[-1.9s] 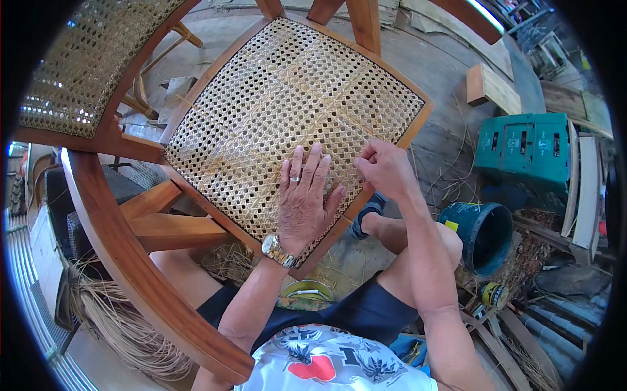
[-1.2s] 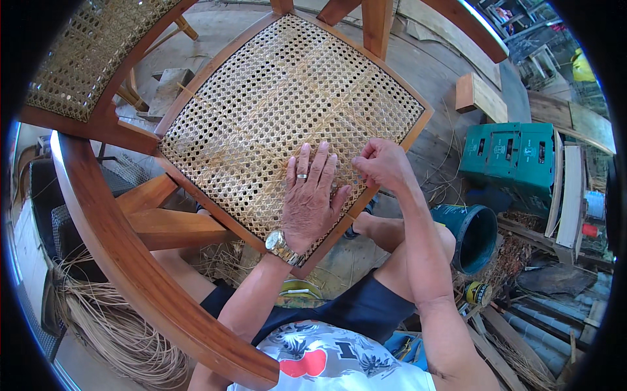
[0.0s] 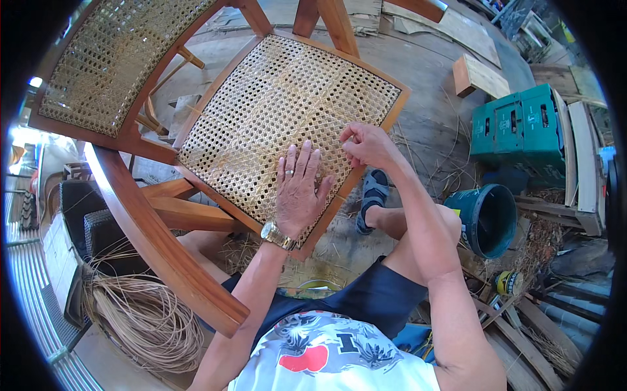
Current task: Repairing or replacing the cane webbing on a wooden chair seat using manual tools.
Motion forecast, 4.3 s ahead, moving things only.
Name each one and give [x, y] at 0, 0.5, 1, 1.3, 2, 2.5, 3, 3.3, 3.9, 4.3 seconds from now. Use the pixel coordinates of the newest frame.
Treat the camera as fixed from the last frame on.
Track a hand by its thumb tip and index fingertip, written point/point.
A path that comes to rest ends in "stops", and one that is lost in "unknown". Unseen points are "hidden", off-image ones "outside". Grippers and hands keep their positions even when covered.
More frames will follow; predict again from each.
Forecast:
left hand: [330, 178]/[316, 149] [330, 176]/[316, 150] [329, 176]/[316, 150] [329, 176]/[316, 150] [329, 175]/[315, 150] [330, 176]/[316, 150] [330, 175]/[316, 150] [329, 175]/[315, 148] [326, 157]/[308, 131] [325, 171]/[310, 144]
right hand: [345, 146]/[345, 144] [350, 128]/[348, 128] [347, 118]/[346, 121] [348, 117]/[347, 122] [350, 116]/[354, 120] [350, 119]/[356, 118] [352, 118]/[358, 119] [360, 121]/[365, 123] [365, 121]/[371, 124] [370, 121]/[375, 123]

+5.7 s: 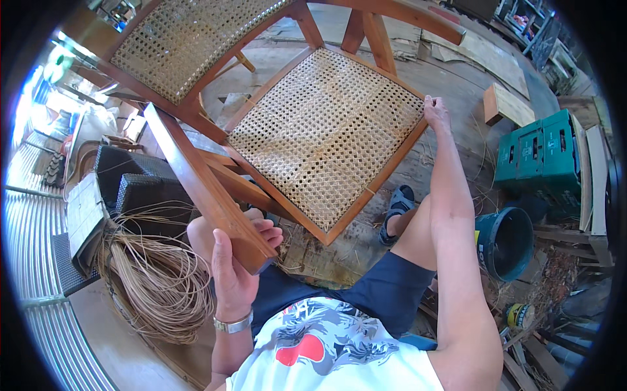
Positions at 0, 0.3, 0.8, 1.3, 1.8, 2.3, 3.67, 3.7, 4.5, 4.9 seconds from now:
wooden armchair with woven cane seat and back: [326, 130] [329, 130] [326, 131] [329, 140] [328, 139] [331, 149] [331, 142] stops
left hand: [213, 233]/[245, 210] [208, 209]/[236, 189] [175, 185]/[210, 171] [155, 147]/[190, 143] [159, 139]/[197, 137] [289, 209]/[292, 209] [335, 179]/[329, 179] [335, 179]/[328, 178] [330, 174]/[329, 179] [328, 178]/[331, 175]
right hand: [426, 95]/[431, 103] [426, 93]/[425, 101] [431, 105]/[430, 112] [447, 146]/[446, 156] [441, 173]/[437, 182] [418, 155]/[423, 158] [393, 160]/[399, 158] stops

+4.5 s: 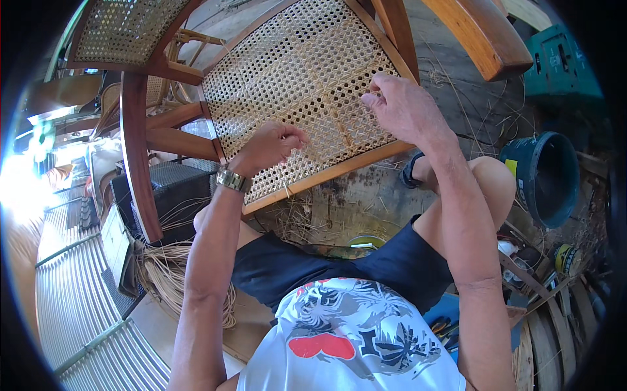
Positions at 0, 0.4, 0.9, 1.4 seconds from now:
left hand: [300, 141]/[305, 144] [300, 146]/[306, 139] [297, 156]/[307, 143] [299, 157]/[308, 139]

